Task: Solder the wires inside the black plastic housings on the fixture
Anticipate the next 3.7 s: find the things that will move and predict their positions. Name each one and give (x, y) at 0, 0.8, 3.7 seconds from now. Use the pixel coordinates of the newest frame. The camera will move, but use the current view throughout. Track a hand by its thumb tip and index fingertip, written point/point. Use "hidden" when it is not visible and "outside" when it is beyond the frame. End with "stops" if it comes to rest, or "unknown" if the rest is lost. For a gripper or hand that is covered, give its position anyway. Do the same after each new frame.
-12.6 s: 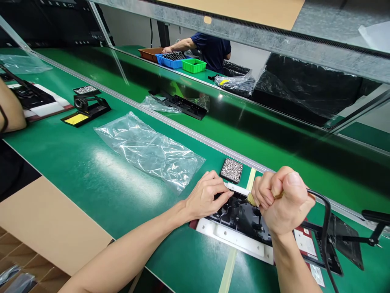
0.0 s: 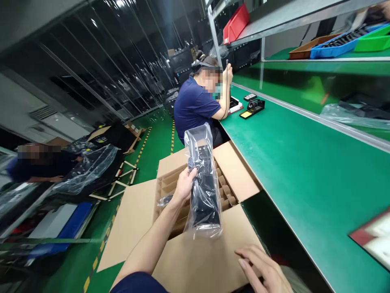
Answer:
black plastic housing: (203, 181) (220, 185) hidden
clear plastic bag: (203, 184) (222, 190) (341, 146)
left hand: (199, 167)/(200, 167) (211, 178)/(208, 174) unknown
right hand: (244, 265)/(235, 252) (263, 242)/(249, 228) unknown

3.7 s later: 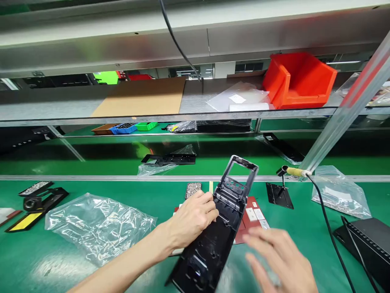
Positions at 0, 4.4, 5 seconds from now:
yellow-handled soldering iron: (295, 172) hidden (246, 207)
black plastic housing: (216, 224) (225, 215) (224, 211)
left hand: (217, 216)/(213, 221) (214, 234)/(222, 231) (204, 224)/(214, 219)

